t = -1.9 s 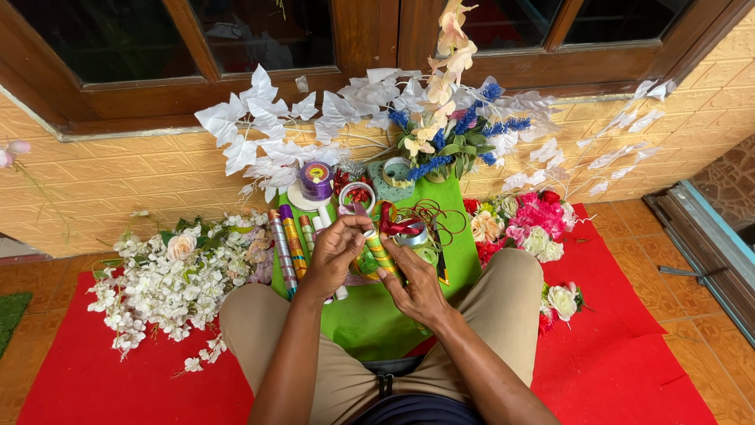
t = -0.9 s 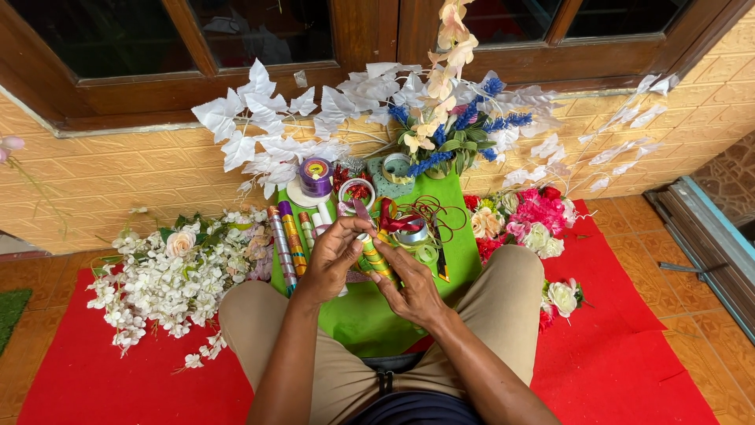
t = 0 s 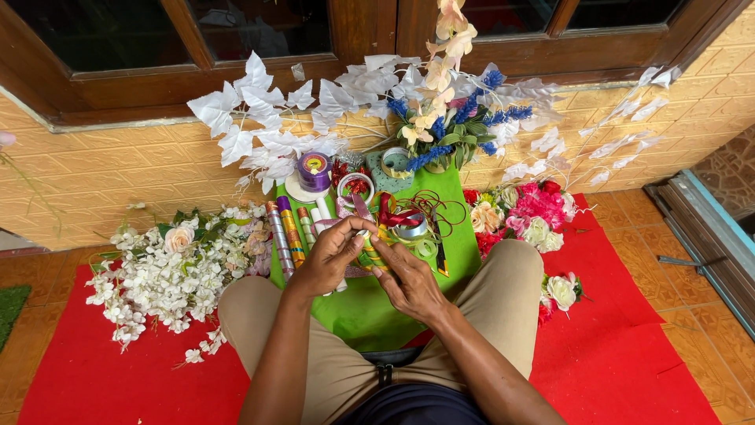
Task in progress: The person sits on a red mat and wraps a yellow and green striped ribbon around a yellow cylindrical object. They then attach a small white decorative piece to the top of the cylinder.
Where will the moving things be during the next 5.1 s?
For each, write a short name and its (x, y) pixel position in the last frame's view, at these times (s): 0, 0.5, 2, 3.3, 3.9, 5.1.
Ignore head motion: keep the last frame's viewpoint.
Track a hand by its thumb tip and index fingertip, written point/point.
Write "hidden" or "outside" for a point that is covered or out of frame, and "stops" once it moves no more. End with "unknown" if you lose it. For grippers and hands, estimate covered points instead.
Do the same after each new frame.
yellow and green striped cylinder: (377, 260) (376, 262) (398, 226) (408, 238) (407, 238) (339, 236)
left hand: (358, 238)/(375, 227) (354, 245)/(369, 237) (360, 218)/(369, 211) (364, 235)/(367, 231) (368, 242)/(366, 233) (313, 225)/(301, 212)
right hand: (380, 268)/(371, 239) (378, 271)/(371, 242) (389, 231)/(384, 210) (394, 244)/(389, 229) (394, 244)/(392, 235) (327, 233)/(321, 225)

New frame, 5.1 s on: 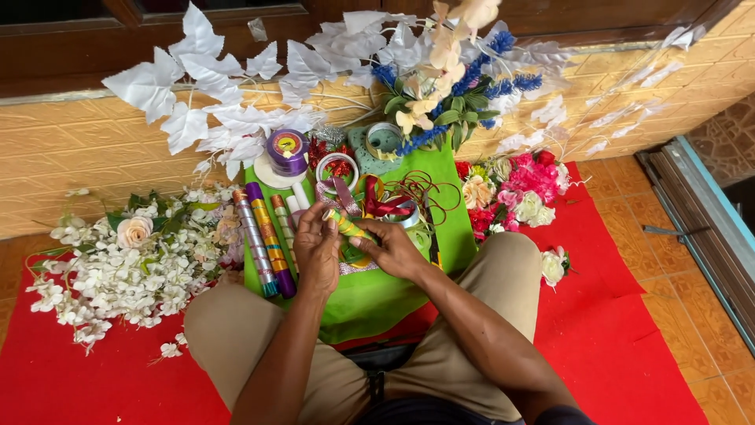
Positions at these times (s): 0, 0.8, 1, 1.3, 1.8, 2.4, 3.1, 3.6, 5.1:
yellow and green striped cylinder: (365, 238) (379, 255) (380, 256) (387, 265) (389, 269) (378, 273) (383, 291) (382, 297) (377, 282)
small white piece: hidden hidden hidden hidden (330, 149) (374, 202) (408, 224) (405, 231) (404, 241)
left hand: (334, 222)/(321, 204) (341, 219)/(335, 212) (346, 220)/(340, 213) (357, 223)/(354, 215) (360, 224)/(357, 217) (356, 216)/(360, 208) (380, 232)/(390, 229) (394, 236)/(395, 235) (399, 242)/(400, 239)
right hand: (353, 237)/(345, 226) (334, 162)/(330, 158) (332, 156)/(330, 153) (328, 159)/(326, 155) (332, 153)/(328, 153) (377, 203)/(373, 202) (412, 226)/(408, 223) (410, 232)/(406, 230) (409, 241)/(404, 238)

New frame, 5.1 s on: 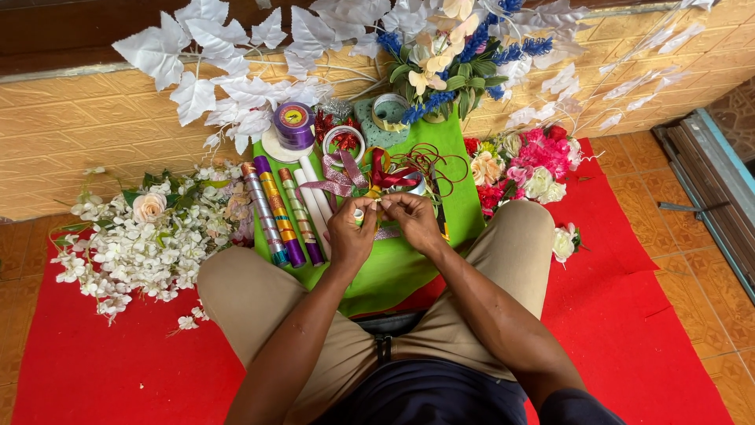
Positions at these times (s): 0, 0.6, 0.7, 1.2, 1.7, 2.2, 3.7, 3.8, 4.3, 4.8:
yellow and green striped cylinder: (354, 246) (356, 246) (356, 246) (352, 249) (343, 248) (352, 249) (359, 247) (359, 247) (358, 252) (353, 268)
left hand: (372, 204)/(372, 201) (374, 207)/(375, 204) (375, 208)/(375, 204) (370, 207)/(371, 204) (351, 198)/(354, 193) (379, 206)/(379, 193) (379, 207)/(382, 203) (380, 207)/(382, 203) (370, 206)/(374, 201) (376, 210)/(378, 206)
right hand: (383, 202)/(377, 200) (382, 202)/(378, 203) (382, 203)/(378, 204) (382, 204)/(379, 207) (394, 199)/(391, 201) (390, 202)/(387, 204) (386, 207)/(384, 211) (386, 207)/(383, 210) (383, 211)/(381, 214) (393, 220)/(391, 220)

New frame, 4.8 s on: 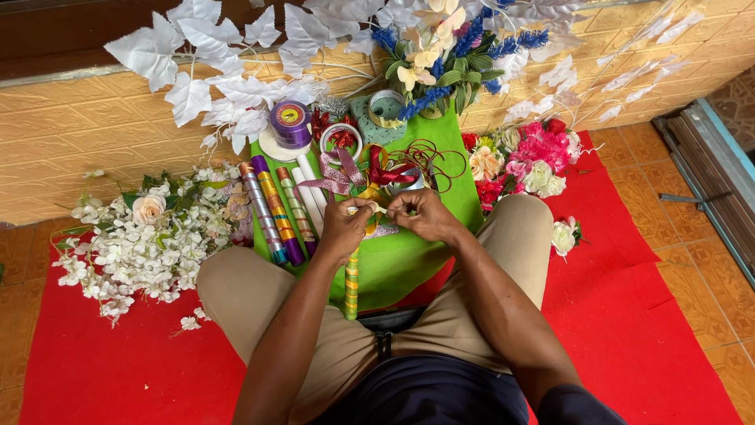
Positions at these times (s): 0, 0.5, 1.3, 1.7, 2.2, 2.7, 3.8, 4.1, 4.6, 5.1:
small white piece: (380, 209) (384, 203) (381, 202) (377, 201) (379, 202) (378, 202) (382, 205) (381, 205) (381, 206) (361, 196)
left hand: (374, 207)/(376, 203) (369, 197)/(373, 196) (378, 206)/(380, 203) (372, 204)/(373, 202) (378, 205)/(377, 200) (378, 205)/(377, 198) (380, 211)/(381, 204) (380, 211)/(381, 205) (378, 209)/(380, 203) (356, 201)/(358, 196)
right hand: (390, 217)/(388, 217) (393, 210)/(390, 213) (389, 209)/(386, 210) (388, 208)/(387, 211) (391, 206)/(387, 203) (389, 206)/(381, 206) (388, 208)/(386, 207) (389, 209)/(387, 210) (387, 210)/(385, 211) (396, 197)/(395, 199)

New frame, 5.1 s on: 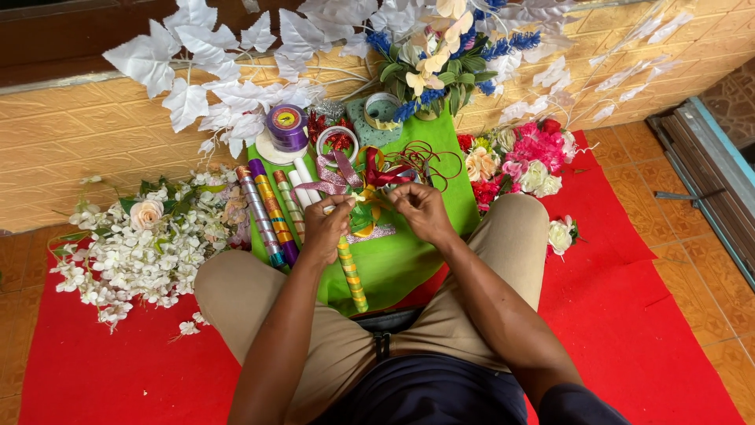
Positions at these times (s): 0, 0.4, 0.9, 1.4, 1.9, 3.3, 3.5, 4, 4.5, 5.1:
small white piece: (357, 197) (367, 202) (369, 203) (372, 204) (370, 203) (376, 204) stops
left hand: (352, 203)/(354, 198) (362, 207)/(363, 202) (366, 207)/(366, 204) (367, 208)/(369, 204) (367, 208)/(368, 203) (370, 206)/(375, 202) (371, 207)/(375, 202) (372, 208)/(376, 206) (361, 208)/(367, 205) (372, 209)/(377, 205)
right hand: (392, 198)/(390, 200) (382, 202)/(379, 202) (381, 204)/(377, 203) (381, 204)/(377, 210) stops

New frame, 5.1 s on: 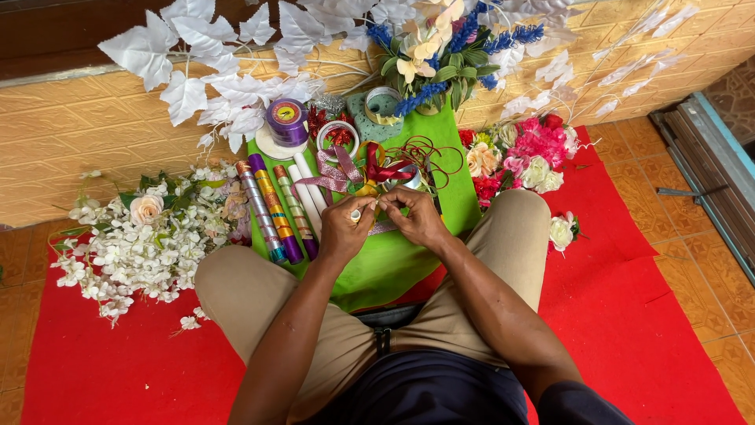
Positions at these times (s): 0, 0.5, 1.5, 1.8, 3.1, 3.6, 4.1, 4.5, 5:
yellow and green striped cylinder: (346, 247) (348, 246) (350, 255) (357, 260) (358, 264) (358, 265) (357, 264) (360, 262) (362, 240)
small white piece: (377, 201) (377, 204) (362, 193) (369, 196) (374, 201) (368, 199) (368, 200) (362, 194) hidden
left hand: (373, 205)/(377, 200) (370, 206)/(373, 205) (356, 200)/(359, 196) (363, 201)/(365, 197) (369, 203)/(370, 201) (368, 202)/(369, 200) (369, 204)/(368, 201) (360, 197)/(364, 197) (290, 193)/(337, 179)
right hand: (381, 204)/(377, 205) (383, 207)/(380, 209) (385, 200)/(381, 203) (387, 194)/(380, 193) (389, 197)/(381, 201) (396, 199)/(393, 208) (395, 215)/(396, 225) (387, 206)/(383, 217) (354, 237)/(352, 240)

